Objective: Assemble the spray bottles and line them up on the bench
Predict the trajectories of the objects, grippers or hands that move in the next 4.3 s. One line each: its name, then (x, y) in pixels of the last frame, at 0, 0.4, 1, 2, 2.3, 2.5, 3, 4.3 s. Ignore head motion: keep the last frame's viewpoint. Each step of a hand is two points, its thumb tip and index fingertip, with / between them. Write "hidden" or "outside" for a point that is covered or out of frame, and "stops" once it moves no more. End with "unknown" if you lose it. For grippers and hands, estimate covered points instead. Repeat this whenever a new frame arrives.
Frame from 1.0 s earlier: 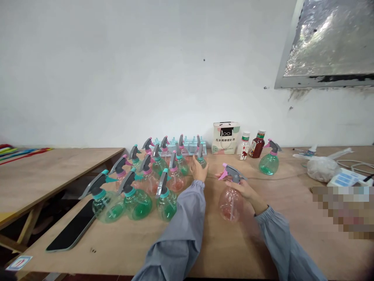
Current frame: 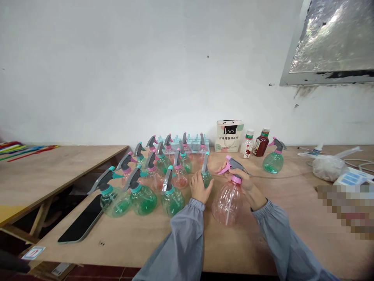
pink spray bottle: (228, 197) (231, 198) (227, 192) (280, 180) (292, 177) (291, 176) (289, 171) (289, 171)
green spray bottle: (205, 175) (205, 176) (205, 177) (206, 176) (207, 176) (207, 176) (214, 179) (238, 195)
left hand: (211, 179)/(202, 170) (210, 179)/(201, 170) (211, 179)/(201, 170) (211, 181)/(203, 170) (211, 181)/(203, 172) (211, 181)/(203, 172) (215, 187)/(210, 172) (210, 157)/(209, 151)

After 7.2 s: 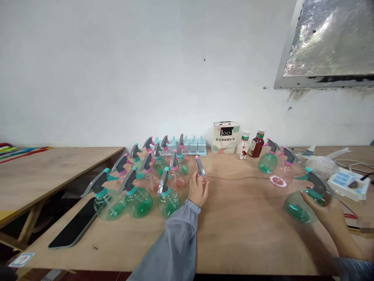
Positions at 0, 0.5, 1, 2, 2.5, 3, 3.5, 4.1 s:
green spray bottle: (304, 200) hidden hidden (304, 185) stops
pink spray bottle: (199, 178) (200, 178) (200, 178) (233, 195) (233, 195) (223, 196) (223, 201) (224, 201)
green spray bottle: (168, 199) (168, 199) (168, 199) (168, 199) (183, 197) (198, 177) stops
left hand: (206, 182)/(204, 175) (206, 182)/(204, 174) (207, 183)/(205, 175) (176, 203)/(170, 196) (189, 195)/(181, 185) (206, 183)/(195, 171) stops

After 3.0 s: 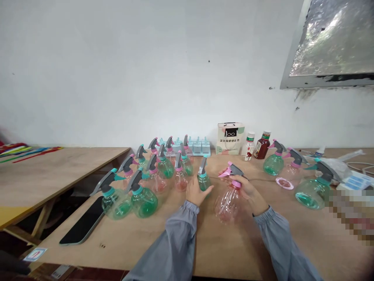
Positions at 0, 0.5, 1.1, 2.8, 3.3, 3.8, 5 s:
pink spray bottle: (228, 199) (229, 204) (230, 204) hidden (347, 217) (343, 215) (343, 215)
green spray bottle: (203, 179) (202, 179) (203, 179) (203, 181) (203, 180) (211, 188) (231, 208)
left hand: (210, 185)/(199, 173) (210, 186)/(198, 172) (209, 186)/(198, 173) (210, 187)/(200, 173) (209, 187)/(200, 173) (210, 190)/(208, 178) (186, 177)/(172, 168)
right hand: (228, 177)/(224, 175) (228, 182)/(227, 182) (229, 183)/(227, 182) unknown

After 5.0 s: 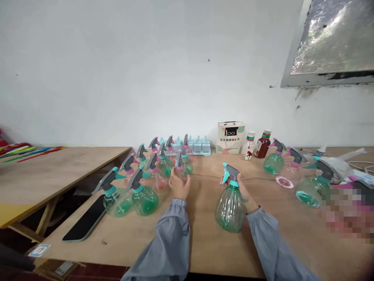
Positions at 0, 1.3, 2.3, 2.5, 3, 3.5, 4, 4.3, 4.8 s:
green spray bottle: (230, 205) (226, 203) (255, 166) (258, 160) stops
pink spray bottle: (180, 174) (181, 174) (184, 174) (186, 173) (202, 177) (219, 189) (222, 195) (223, 193) (215, 189)
green spray bottle: (188, 162) (188, 162) (188, 162) (188, 162) (188, 162) (188, 162) (188, 165) (189, 165) (189, 175)
left hand: (186, 175)/(173, 167) (188, 176)/(176, 167) (190, 176)/(179, 167) (191, 177)/(181, 167) (207, 183)/(198, 173) (195, 170)/(184, 162) (193, 168)/(183, 160) (194, 171)/(185, 161) (194, 182)/(185, 171)
right hand: (238, 172)/(223, 178) (231, 173)/(223, 177) (245, 167)/(261, 162) (249, 161)/(264, 158) (244, 165)/(251, 158) (216, 175)/(216, 168) (225, 173)/(218, 171) (223, 168)/(215, 171) (219, 166)/(213, 174)

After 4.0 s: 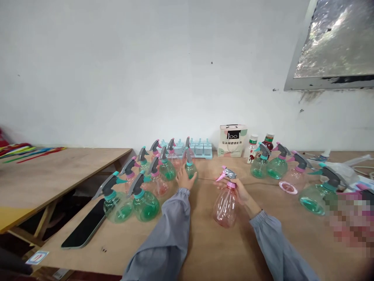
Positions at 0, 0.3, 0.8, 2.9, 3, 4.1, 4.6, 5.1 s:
pink spray bottle: (226, 203) (227, 201) (220, 197) hidden (278, 183) (279, 179) (275, 179) (275, 179)
green spray bottle: (189, 169) (191, 169) (191, 179) (192, 184) (192, 185) (193, 186) (221, 201) (225, 201)
left hand: (195, 172)/(185, 163) (195, 175)/(187, 165) (195, 186)/(187, 175) (196, 190)/(187, 176) (197, 190)/(187, 176) (198, 191)/(189, 176) (221, 209)/(217, 188) (194, 157)/(193, 149)
right hand: (228, 179)/(220, 176) (226, 173)/(218, 177) (222, 171)/(216, 180) unknown

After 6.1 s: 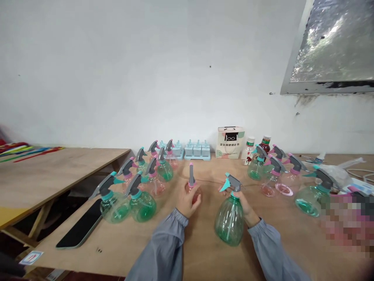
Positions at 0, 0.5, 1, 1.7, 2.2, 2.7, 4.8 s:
green spray bottle: (230, 215) (226, 218) (226, 215) (227, 205) (283, 202) hidden (290, 200)
pink spray bottle: (192, 187) (192, 186) (192, 185) (192, 186) (192, 186) (192, 186) (227, 208)
green spray bottle: (142, 203) (142, 203) (142, 203) (142, 203) (142, 203) (142, 203) (174, 209)
left hand: (197, 195)/(199, 185) (198, 194)/(200, 184) (198, 194)/(199, 185) (198, 195)/(199, 184) (198, 195)/(200, 185) (198, 195)/(199, 184) (178, 196)/(171, 188)
right hand: (231, 190)/(219, 180) (227, 192)/(220, 189) (229, 191)/(225, 187) (233, 183)/(228, 185) (286, 186)/(288, 183) unknown

